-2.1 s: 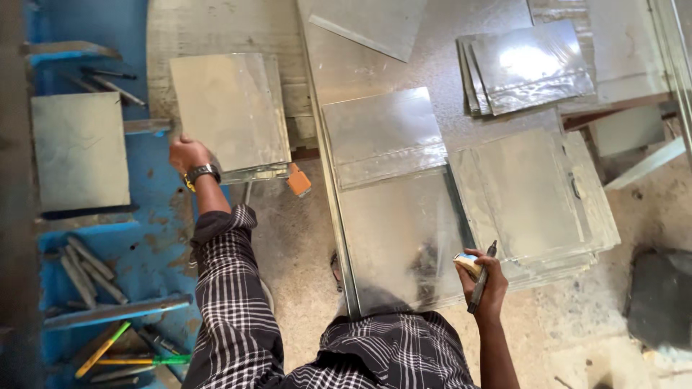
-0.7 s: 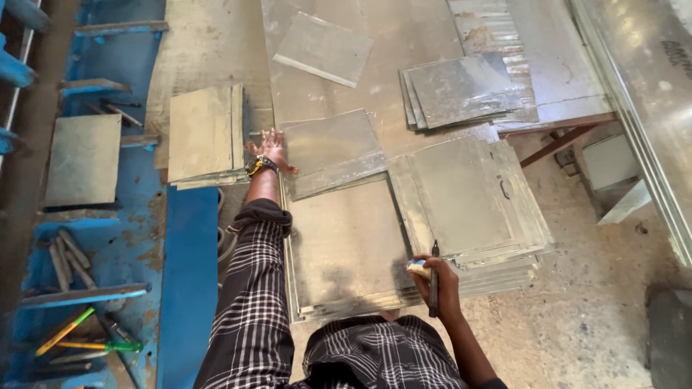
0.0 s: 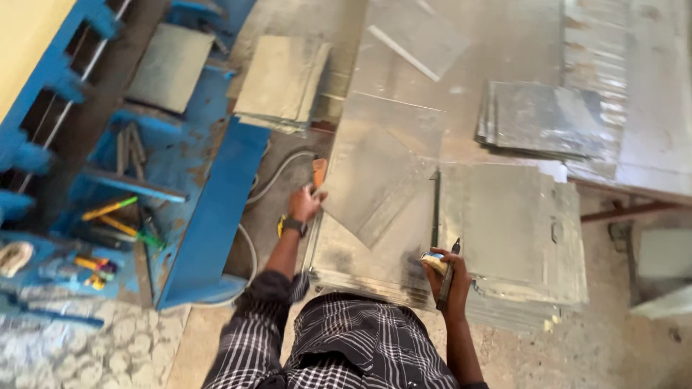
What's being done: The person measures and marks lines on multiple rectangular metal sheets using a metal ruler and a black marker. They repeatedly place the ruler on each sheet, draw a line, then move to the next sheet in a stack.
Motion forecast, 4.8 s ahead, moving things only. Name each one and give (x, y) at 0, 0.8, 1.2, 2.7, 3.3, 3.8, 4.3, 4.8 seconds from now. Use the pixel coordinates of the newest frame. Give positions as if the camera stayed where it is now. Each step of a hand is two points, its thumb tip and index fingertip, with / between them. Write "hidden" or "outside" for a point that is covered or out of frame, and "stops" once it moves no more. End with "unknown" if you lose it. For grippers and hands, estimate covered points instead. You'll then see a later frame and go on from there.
black marker: (449, 274) (387, 245) (414, 220) (417, 197) (415, 196) (415, 196) (425, 195) (424, 194)
small tape measure: (434, 260) (374, 237) (407, 208) (409, 188) (407, 187) (411, 191) stops
rectangular metal sheet: (371, 189) (354, 220) (354, 220) (362, 216) stops
left hand: (326, 190)/(314, 184) (363, 227)/(362, 232) (326, 179)/(321, 187) (338, 183)/(336, 182) (397, 201)/(379, 182) (407, 213)/(391, 187) (410, 215)/(395, 192) (421, 226)/(409, 188)
right hand: (425, 262)/(442, 258) (369, 242)/(377, 234) (416, 213)/(407, 207) (418, 192)/(409, 188) (414, 192)/(407, 187) (416, 192)/(409, 188) (427, 192)/(418, 187) (426, 190)/(415, 184)

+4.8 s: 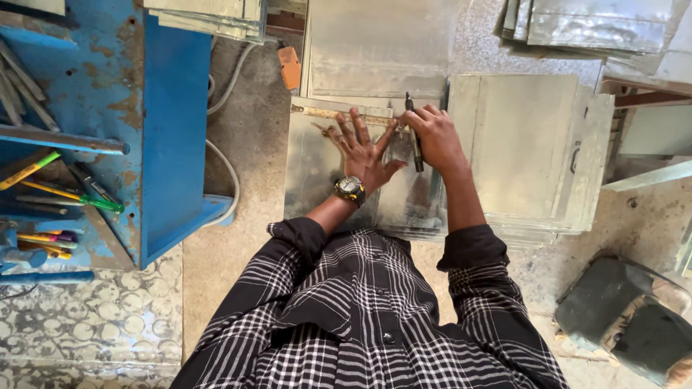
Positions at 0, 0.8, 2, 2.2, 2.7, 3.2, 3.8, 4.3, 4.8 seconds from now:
black marker: (414, 133) (429, 111) (422, 91) (421, 93) (421, 94) (421, 96) (421, 95) (425, 112) (412, 124)
right hand: (416, 128)/(403, 119) (412, 99)/(411, 92) (401, 107)/(402, 102) (399, 108)/(401, 103) (399, 109)/(401, 104) (398, 110)/(401, 103) (399, 109)/(402, 103) (413, 98)/(408, 89) (413, 124)/(404, 109)

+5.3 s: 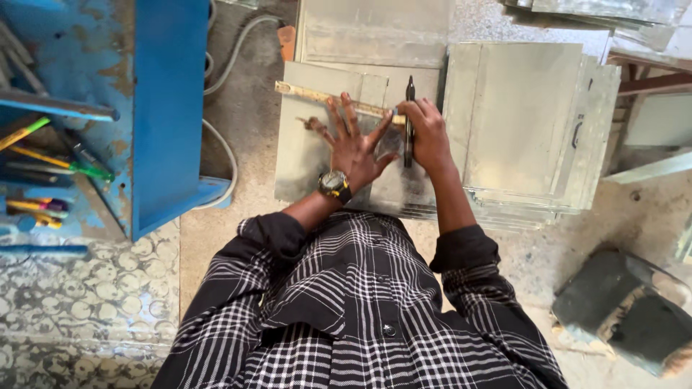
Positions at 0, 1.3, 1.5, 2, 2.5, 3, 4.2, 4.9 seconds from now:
black marker: (409, 122) (385, 190) (385, 187) (391, 179) (401, 157) (398, 154) (399, 155) (398, 161)
small tape measure: (399, 117) (378, 186) (378, 183) (383, 178) (391, 166) stops
rectangular metal sheet: (330, 136) (331, 106) (331, 105) (326, 108) (327, 113) stops
left hand: (398, 158)/(391, 110) (381, 212)/(373, 178) (384, 211)/(373, 176) (385, 211)/(372, 170) stops
right hand: (404, 123)/(402, 108) (374, 192)/(376, 179) (380, 189)/(377, 176) (370, 187)/(376, 166) (377, 166)/(380, 161) stops

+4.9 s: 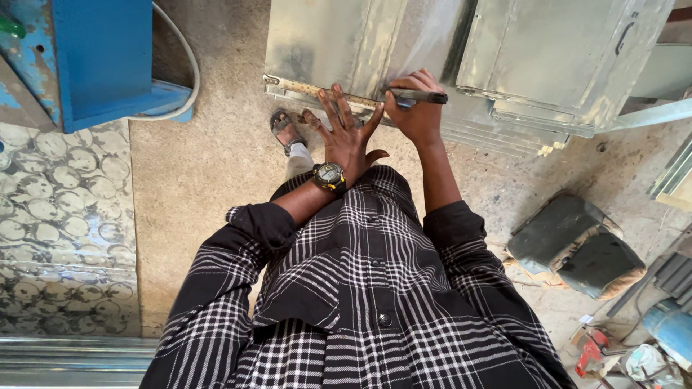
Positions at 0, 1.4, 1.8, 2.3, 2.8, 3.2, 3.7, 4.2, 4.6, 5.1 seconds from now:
black marker: (415, 95) (408, 105) (413, 99) (410, 119) (400, 118) (416, 132) (447, 155) (412, 114) (407, 119) (455, 162)
small tape measure: (402, 103) (398, 111) (400, 105) (395, 107) (387, 107) (403, 119) (434, 134) (401, 88) (401, 90) (453, 134)
rectangular metal sheet: (334, 33) (332, 37) (330, 39) (332, 34) (347, 21) (330, 21) (258, 11) outside outside outside
left hand: (387, 157)/(383, 102) (386, 155)/(384, 103) (386, 156)/(382, 102) (386, 153)/(383, 98) (382, 139)/(368, 91) (259, 47)/(229, 39) (147, 6)/(144, 13) outside outside (409, 5)/outside
right hand: (388, 94)/(394, 86) (384, 108)/(392, 100) (392, 90)/(398, 84) (390, 112)/(395, 98) (386, 115)/(394, 105) (399, 124)/(412, 118) (422, 138)/(446, 133) (390, 90)/(418, 87) (388, 92)/(415, 92) (443, 130)/(470, 140)

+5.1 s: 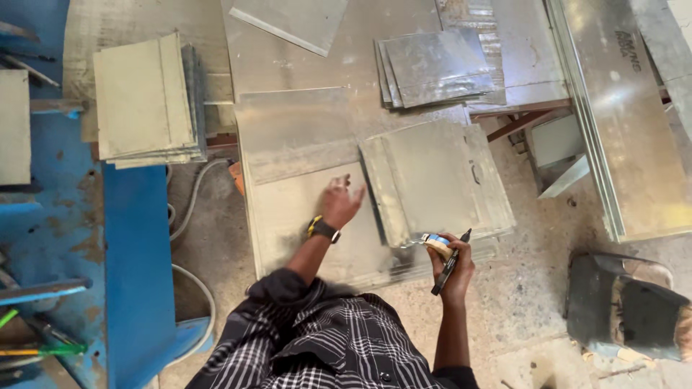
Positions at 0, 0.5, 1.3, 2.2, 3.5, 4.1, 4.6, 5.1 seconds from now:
black marker: (451, 263) (486, 281) (488, 279) (351, 242) (352, 183) (367, 180) (372, 167) (369, 154)
small tape measure: (437, 244) (472, 265) (471, 260) (338, 227) (340, 175) (358, 177) (363, 172) (362, 169)
rectangular metal sheet: (422, 182) (418, 176) (276, 231) (302, 230) (306, 230) (307, 230) stops
left hand: (364, 183)/(349, 171) (374, 174)/(361, 178) (337, 210)/(310, 199) (329, 220)/(331, 221) (278, 188)/(259, 190) (359, 202)/(344, 177) (377, 203)/(356, 175) (376, 198)/(355, 172)
right hand: (429, 245)/(450, 243) (463, 264)/(485, 264) (461, 261)/(486, 261) (333, 240)/(339, 233) (352, 177)/(340, 175) (369, 177)/(357, 174) (356, 173)/(356, 160) (353, 169)/(350, 161)

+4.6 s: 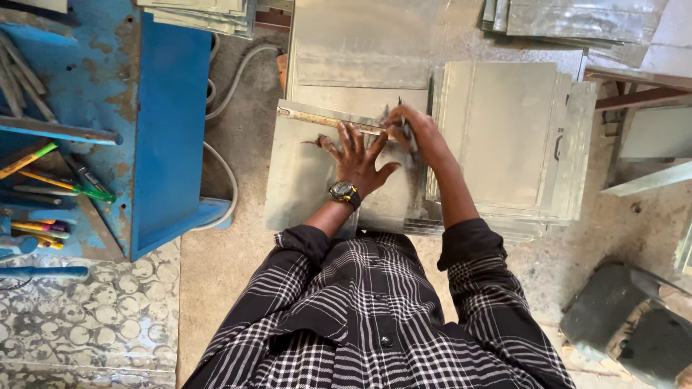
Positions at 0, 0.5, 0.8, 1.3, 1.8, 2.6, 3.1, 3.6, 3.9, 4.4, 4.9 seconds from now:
black marker: (408, 130) (409, 113) (405, 112) (403, 114) (404, 116) (402, 118) (406, 117) (391, 140) (391, 147) (393, 150) (420, 124)
right hand: (388, 131)/(393, 116) (386, 124)/(387, 114) (385, 123)/(385, 113) (383, 126)/(382, 114) (383, 123)/(384, 114) (383, 127)/(382, 118) (388, 117)/(389, 107) (391, 136)/(378, 124) (389, 146)/(378, 138) (392, 149)/(380, 139) (396, 121)/(398, 112)

